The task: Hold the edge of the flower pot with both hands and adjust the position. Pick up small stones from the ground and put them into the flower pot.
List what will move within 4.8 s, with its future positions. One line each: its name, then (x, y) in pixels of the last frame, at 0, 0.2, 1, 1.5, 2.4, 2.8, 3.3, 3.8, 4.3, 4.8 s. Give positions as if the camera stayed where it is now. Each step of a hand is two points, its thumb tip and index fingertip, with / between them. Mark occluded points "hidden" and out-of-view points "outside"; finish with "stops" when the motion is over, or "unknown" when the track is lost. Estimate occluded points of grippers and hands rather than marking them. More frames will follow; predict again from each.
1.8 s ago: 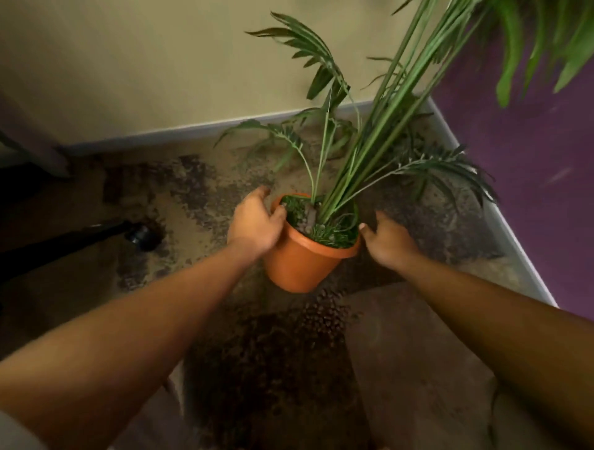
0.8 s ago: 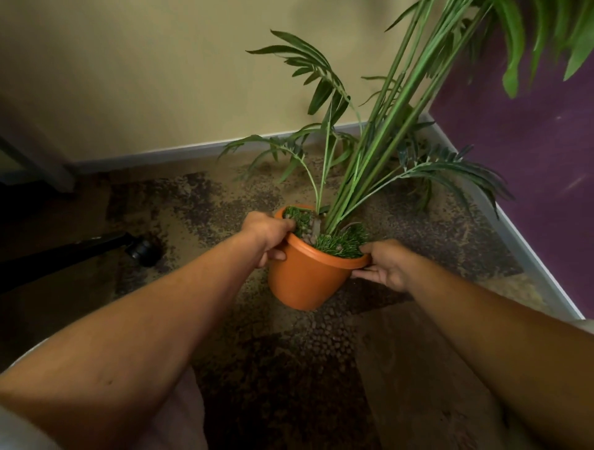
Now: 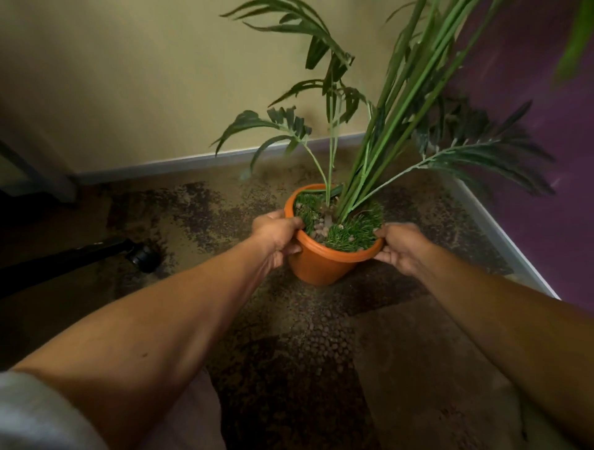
orange flower pot with palm plant: (331, 234) (345, 231) (358, 231) (360, 234) (356, 238) stops
left hand: (302, 226)/(303, 216) (316, 229)/(318, 217) (330, 225)/(329, 218) (330, 235)/(329, 224) (327, 242)/(324, 234) (321, 259)/(301, 228) (293, 308)/(297, 308) (310, 325)/(307, 309) (306, 321)/(311, 320) (306, 319)/(310, 321)
right hand: (373, 235)/(371, 229) (388, 232)/(386, 227) (399, 222)/(396, 218) (400, 236)/(398, 229) (396, 245)/(396, 235) (395, 259)/(400, 266) (334, 324)/(318, 304) (339, 323)/(325, 307) (328, 320)/(324, 320) (327, 319)/(325, 320)

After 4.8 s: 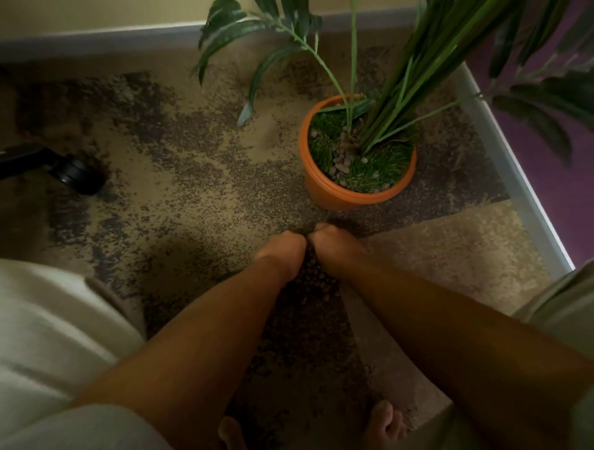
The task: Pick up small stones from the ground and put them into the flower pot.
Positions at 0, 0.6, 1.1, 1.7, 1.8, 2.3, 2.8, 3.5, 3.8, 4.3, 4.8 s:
left hand: (291, 249)/(295, 250) (292, 242)/(296, 242) (294, 259)/(293, 248) (318, 173)/(318, 162) (326, 163)/(323, 153) (333, 127)/(323, 150) (338, 202)/(318, 214) (303, 242)/(307, 229) (304, 235)/(308, 236) (281, 229)/(278, 222) (283, 224)/(289, 224)
right hand: (314, 249)/(312, 250) (317, 238)/(315, 242) (319, 245)/(317, 249) (352, 165)/(351, 163) (353, 159)/(349, 159) (348, 172)/(344, 176) (359, 250)/(358, 238) (326, 239)/(331, 231) (325, 245)/(321, 244) (322, 242)/(321, 240) (319, 249)/(310, 251)

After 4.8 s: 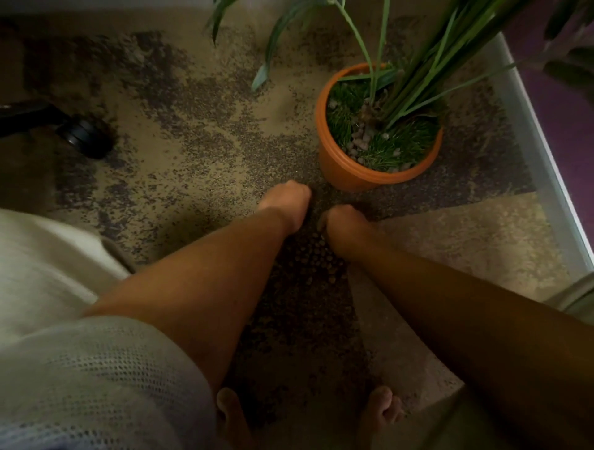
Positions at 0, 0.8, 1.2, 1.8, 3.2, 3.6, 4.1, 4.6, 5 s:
left hand: (293, 201)/(299, 202) (293, 205)/(291, 196) (317, 142)/(320, 127) (352, 130)/(346, 118) (301, 253)/(305, 239) (304, 259)/(296, 238) (294, 251)/(295, 237) (297, 248)/(292, 237) (303, 242)/(306, 243)
right hand: (328, 230)/(319, 231) (331, 217)/(322, 219) (362, 146)/(362, 140) (390, 143)/(388, 133) (355, 252)/(361, 234) (349, 244)/(342, 234) (349, 246)/(339, 241) (347, 243)/(337, 241) (340, 242)/(339, 242)

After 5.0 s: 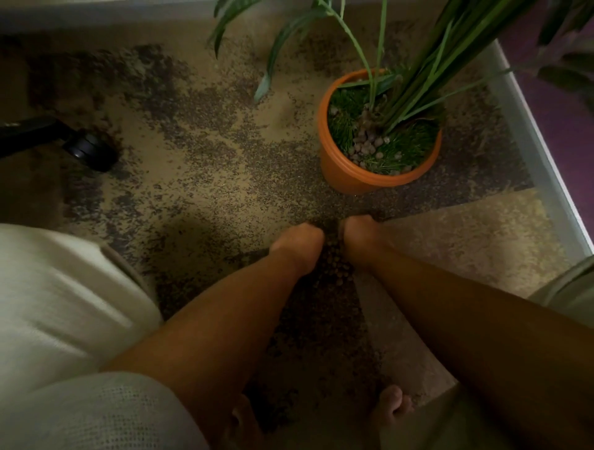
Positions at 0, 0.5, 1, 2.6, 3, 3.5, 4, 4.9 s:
left hand: (309, 246)/(311, 247) (314, 235)/(316, 229) (343, 138)/(344, 131) (308, 265)/(302, 243) (301, 284)/(306, 263) (305, 252)/(308, 247) (310, 253)/(308, 245) (308, 251)/(303, 242)
right hand: (345, 245)/(343, 244) (345, 235)/(339, 233) (373, 164)/(378, 155) (351, 247)/(344, 244) (357, 235)/(353, 236) (341, 312)/(358, 275) (358, 256)/(362, 254) (345, 237)/(346, 240)

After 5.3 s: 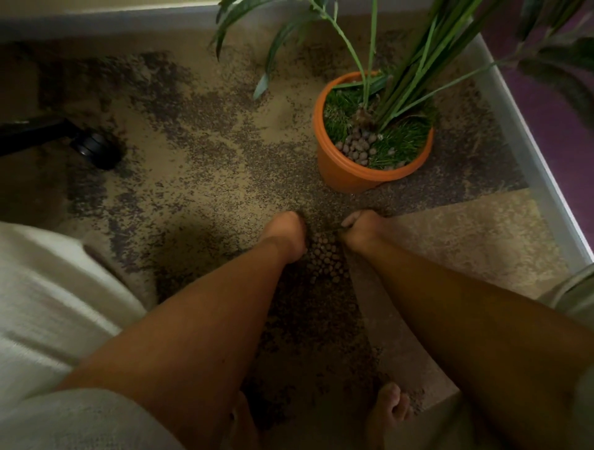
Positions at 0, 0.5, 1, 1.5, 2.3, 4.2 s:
left hand: (303, 245)/(297, 237) (313, 211)/(312, 210) (335, 127)/(331, 126) (318, 111)/(326, 108) (310, 233)/(324, 230) (331, 118)/(334, 111)
right hand: (340, 231)/(341, 229) (346, 226)/(343, 228) (377, 151)/(380, 143) (386, 137)/(381, 129) (356, 237)/(354, 230) (357, 150)/(360, 155)

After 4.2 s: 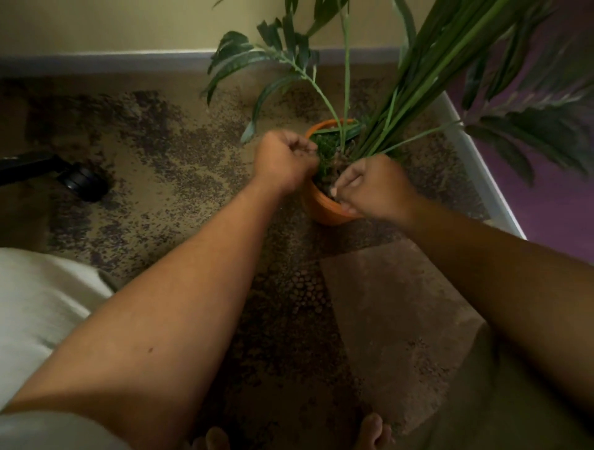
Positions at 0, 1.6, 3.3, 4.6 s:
left hand: (311, 162)/(314, 156) (295, 308)/(298, 259) (302, 169)/(298, 163) (291, 256)/(283, 237)
right hand: (335, 190)/(338, 195) (322, 327)/(347, 293) (336, 204)/(340, 192) (316, 280)/(320, 277)

